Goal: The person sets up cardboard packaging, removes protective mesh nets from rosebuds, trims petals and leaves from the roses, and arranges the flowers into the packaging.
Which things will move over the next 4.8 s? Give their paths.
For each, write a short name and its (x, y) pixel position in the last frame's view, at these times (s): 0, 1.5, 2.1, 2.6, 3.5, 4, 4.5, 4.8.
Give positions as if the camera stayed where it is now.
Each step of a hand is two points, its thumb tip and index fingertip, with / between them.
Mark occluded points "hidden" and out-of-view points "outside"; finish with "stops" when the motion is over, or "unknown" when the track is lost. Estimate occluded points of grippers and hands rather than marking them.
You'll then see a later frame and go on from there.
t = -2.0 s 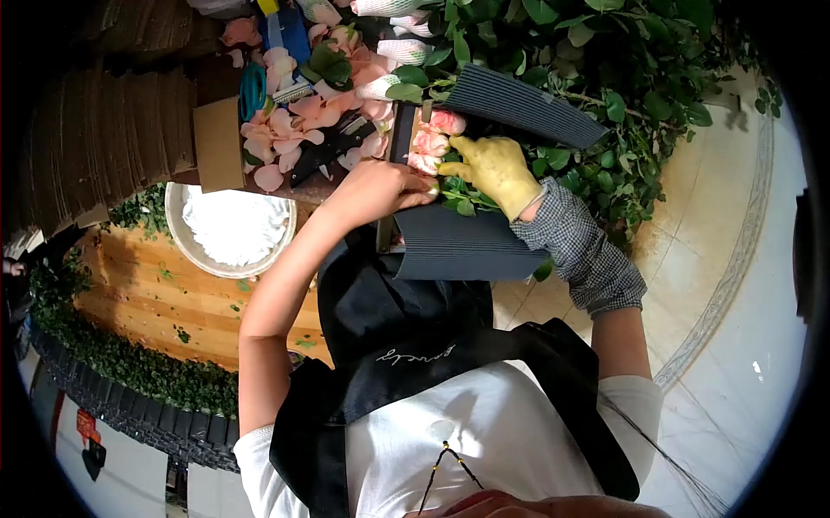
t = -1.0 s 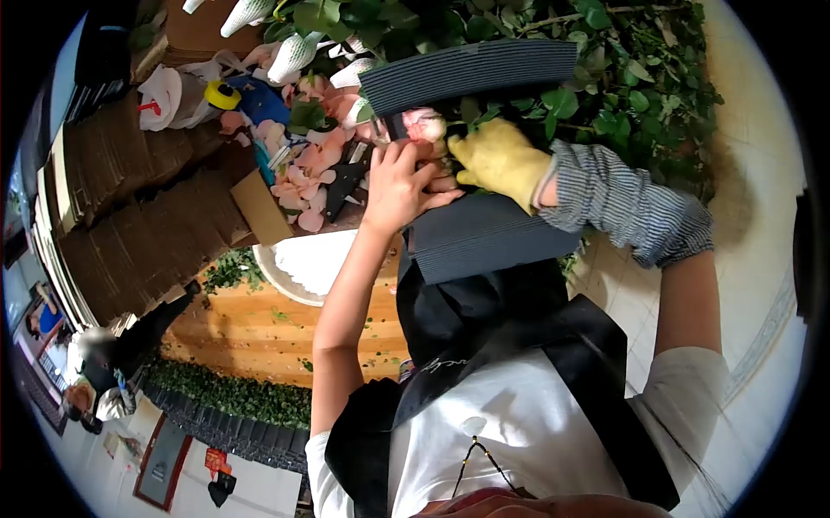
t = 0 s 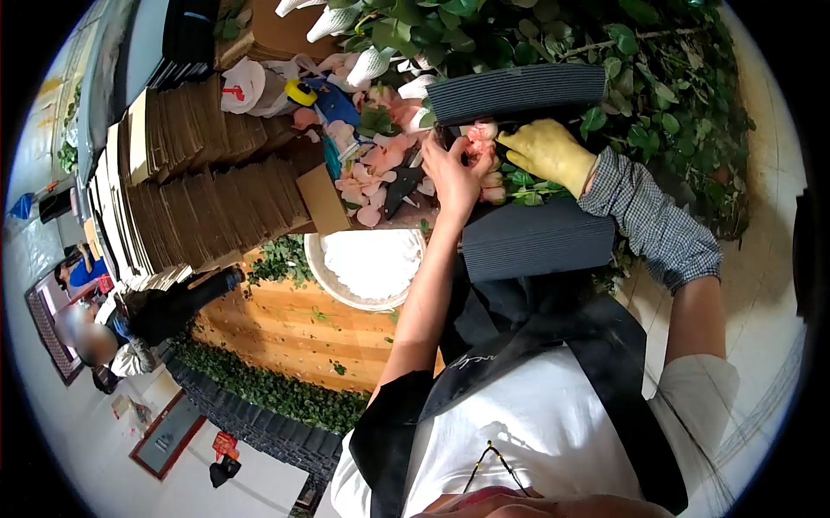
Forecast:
black corrugated sheet: (153, 41) (153, 41) (153, 41) (153, 41) (153, 41) (153, 10) outside (527, 47)
bunch of pink roses: (490, 163) (485, 163) (487, 163) (487, 165) (490, 148) (487, 143) (486, 154) hidden
left hand: (488, 154)/(467, 140) (431, 180)/(430, 177) (439, 180)/(439, 178) (442, 184)/(444, 181) (504, 174)/(505, 177) (509, 173)/(507, 172) (465, 153)/(499, 177) (449, 160)/(483, 158)
right hand: (512, 156)/(508, 140) (504, 180)/(511, 166) (509, 177)/(509, 166) (513, 192)/(507, 164) (183, 60)/(169, 32) outside outside (579, 152)/(587, 146)

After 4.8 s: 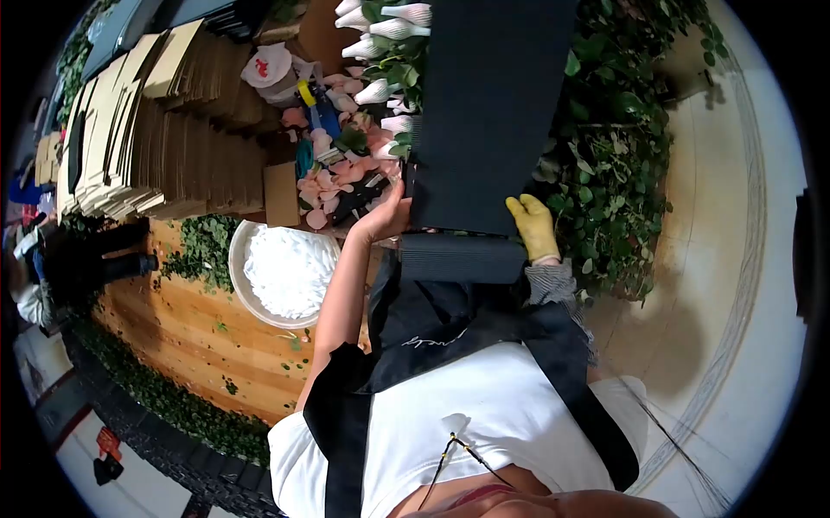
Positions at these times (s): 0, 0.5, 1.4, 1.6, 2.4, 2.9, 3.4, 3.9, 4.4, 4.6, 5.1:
black corrugated sheet: (490, 117) (477, 116) (486, 105) (482, 104) (488, 85) (486, 93) (484, 103) (474, 96) (465, 79) (465, 79) (478, 76)
small brown cardboard piece: (281, 194) (281, 194) (281, 194) (281, 194) (279, 185) (307, 197) (432, 198) (428, 202) (441, 185) (440, 186) (434, 191)
left hand: (408, 183)/(430, 192) (413, 215)/(401, 215) (705, 371)/(689, 459) (622, 391)/(626, 446) (298, 203)/(274, 201) (306, 217)/(269, 202) (426, 196)/(422, 200) (418, 198)/(404, 198) (446, 218)/(435, 206) (451, 219)/(453, 190) (445, 226)/(444, 197)
right hand: (507, 201)/(514, 200) (453, 217)/(436, 173) (450, 217)/(432, 174) (450, 219)/(431, 175) (450, 217)/(433, 172) (450, 217)/(434, 174) (456, 206)/(453, 194) (443, 215)/(434, 175) (461, 204)/(458, 194) (476, 261)/(476, 240) (492, 152)/(493, 114)

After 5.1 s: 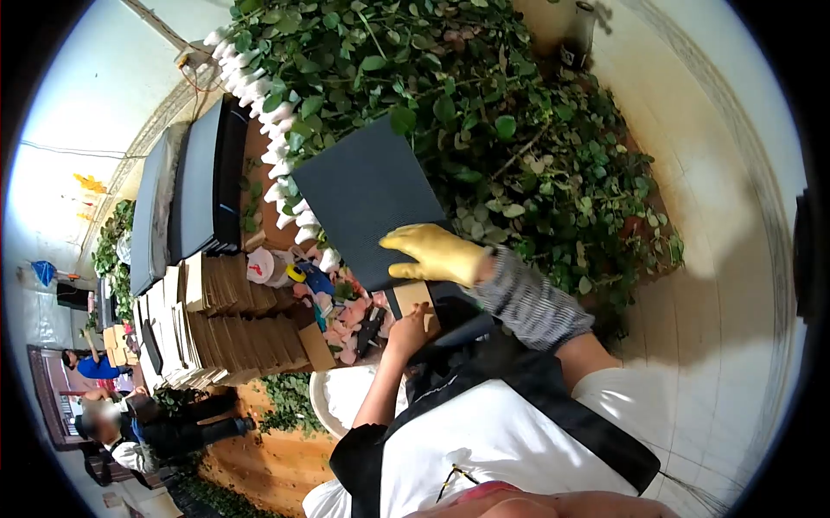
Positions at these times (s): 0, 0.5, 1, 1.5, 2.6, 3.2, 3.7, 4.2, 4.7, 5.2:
black corrugated sheet: (373, 214) (379, 255) stops
small brown cardboard piece: (415, 302) (406, 296) (405, 298) (405, 319) stops
pink rose with leafy stem: hidden hidden (334, 125) (416, 220) (437, 281) (407, 292) (402, 328) (408, 326) (409, 315) (410, 330)
white mesh bud net: hidden hidden (269, 149) (353, 227) (390, 305) (301, 357) hidden hidden hidden hidden
left hand: (434, 324)/(424, 303) (433, 320)/(422, 301) (437, 322)/(425, 308) (415, 319)/(406, 295) (397, 308)/(372, 292) (274, 356)/(295, 345) (415, 344)/(365, 311) (406, 339)/(376, 327) (409, 343)/(399, 345) (407, 342)/(405, 345)
right hand: (394, 271)/(385, 242) (372, 220)/(354, 209) (423, 91)/(400, 83) (513, 205)/(488, 186) (489, 285)/(471, 246) (432, 298)/(419, 287) (426, 327)/(406, 314) (423, 327)/(400, 308) (418, 320)/(400, 300) (419, 326)/(394, 314)

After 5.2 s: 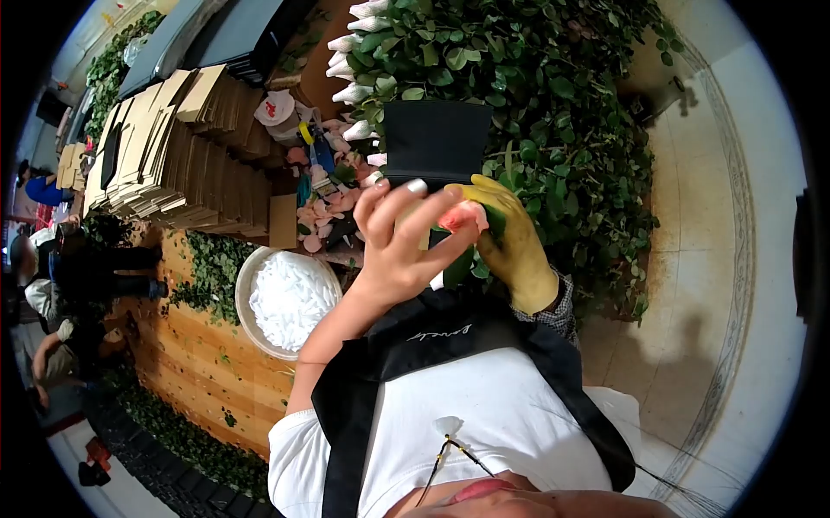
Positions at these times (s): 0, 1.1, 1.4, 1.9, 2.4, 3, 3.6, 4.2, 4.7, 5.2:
pink rose with leafy stem: (469, 218) (487, 219) (470, 230) (458, 226) (449, 227) (632, 196) (410, 245) (410, 232) stops
pink rose with leafy stem: (454, 272) (454, 272) (454, 272) (454, 272) (454, 272) (488, 200) (504, 163) (558, 191) (552, 209) (528, 194)
white mesh bud net: (437, 280) (437, 280) (437, 280) (437, 280) (437, 280) (434, 230) (430, 173) (530, 212) (510, 230) (468, 183)
pink rose petal: hidden (458, 221) (397, 171) hidden hidden hidden hidden hidden hidden hidden
left hand: (464, 227)/(470, 227) (453, 225)/(447, 211) (380, 181)/(374, 176) (451, 236)/(440, 205) (448, 232)/(437, 204) (457, 285)/(469, 252) (433, 180)/(430, 160) (514, 240)/(523, 225) (496, 243)/(498, 200) (484, 201)/(469, 156)
right hand: (466, 224)/(459, 195) (468, 231)/(467, 189) (453, 245)/(449, 211) (450, 227)/(448, 191) (475, 245)/(489, 180) (627, 205)/(639, 178) (456, 248)/(450, 229) (530, 188)/(531, 159) (528, 199)/(532, 173) (509, 206)/(513, 173)

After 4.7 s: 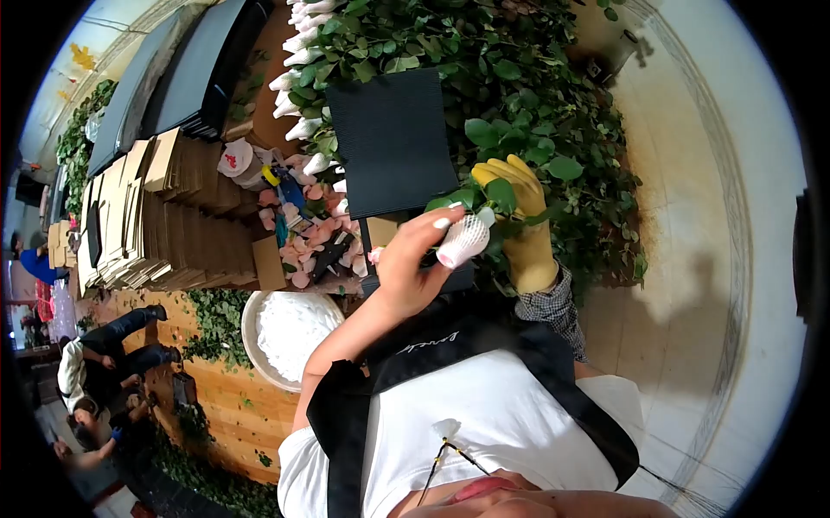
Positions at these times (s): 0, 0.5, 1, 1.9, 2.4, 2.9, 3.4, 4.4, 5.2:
pink rose with leafy stem: (493, 214) (472, 200) (410, 216) (450, 209) (430, 193) (429, 238) (436, 245) (429, 246) (429, 246)
white mesh bud net: (464, 240) (415, 201) (341, 210) hidden hidden hidden hidden hidden hidden
left hand: (458, 252)/(441, 215) (438, 213)/(412, 172) (318, 219)/(315, 193) (432, 232)/(414, 204) (390, 240)/(379, 214) (395, 261)/(393, 256) (388, 255)/(395, 245) (393, 267)/(399, 247) (400, 263)/(399, 249)
right hand: (484, 199)/(481, 173) (467, 210)/(463, 177) (443, 216)/(431, 203) (457, 220)/(448, 195) (503, 145)/(491, 118) (479, 232)/(474, 229) (478, 262)/(472, 245) (495, 250)/(488, 232) (409, 205)/(396, 180)

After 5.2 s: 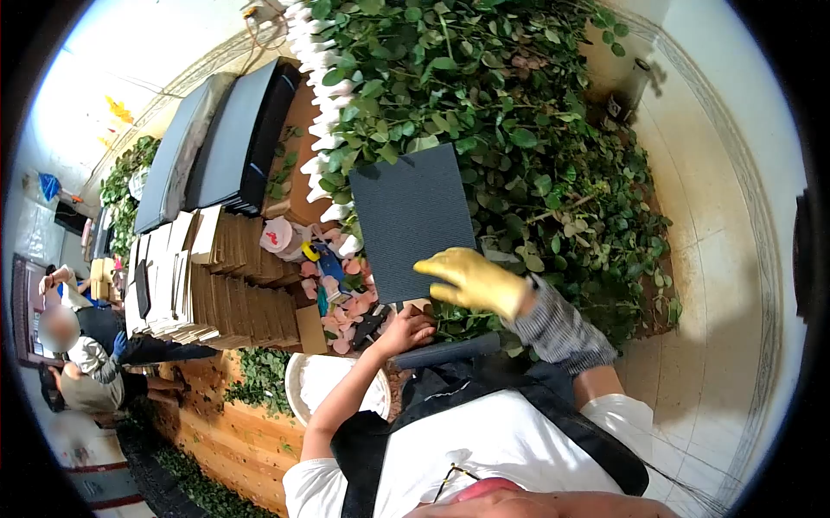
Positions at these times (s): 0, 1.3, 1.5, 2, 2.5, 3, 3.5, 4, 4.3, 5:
black corrugated sheet: (412, 231) (423, 246) stops
leafy rose with netted bud: hidden (460, 86) (453, 131) (460, 306) (458, 308) (458, 308) (458, 308) hidden hidden hidden
leafy rose with netted bud: hidden (422, 156) (422, 156) (422, 156) (422, 156) (443, 178) (443, 182) (438, 300) (460, 299) (475, 297)
left hand: (432, 334)/(431, 321) (431, 331)/(433, 319) (432, 331)/(434, 319) (429, 326)/(426, 313) (427, 328)/(425, 302) stops
right hand: (433, 291)/(420, 267) (525, 133)/(524, 105) (556, 168)/(546, 167) (506, 312)/(497, 301) (497, 170)/(498, 151) (494, 183)/(504, 153) (501, 204)/(504, 189) (507, 276)/(498, 271) (521, 289)/(520, 286) (516, 302)/(518, 286)

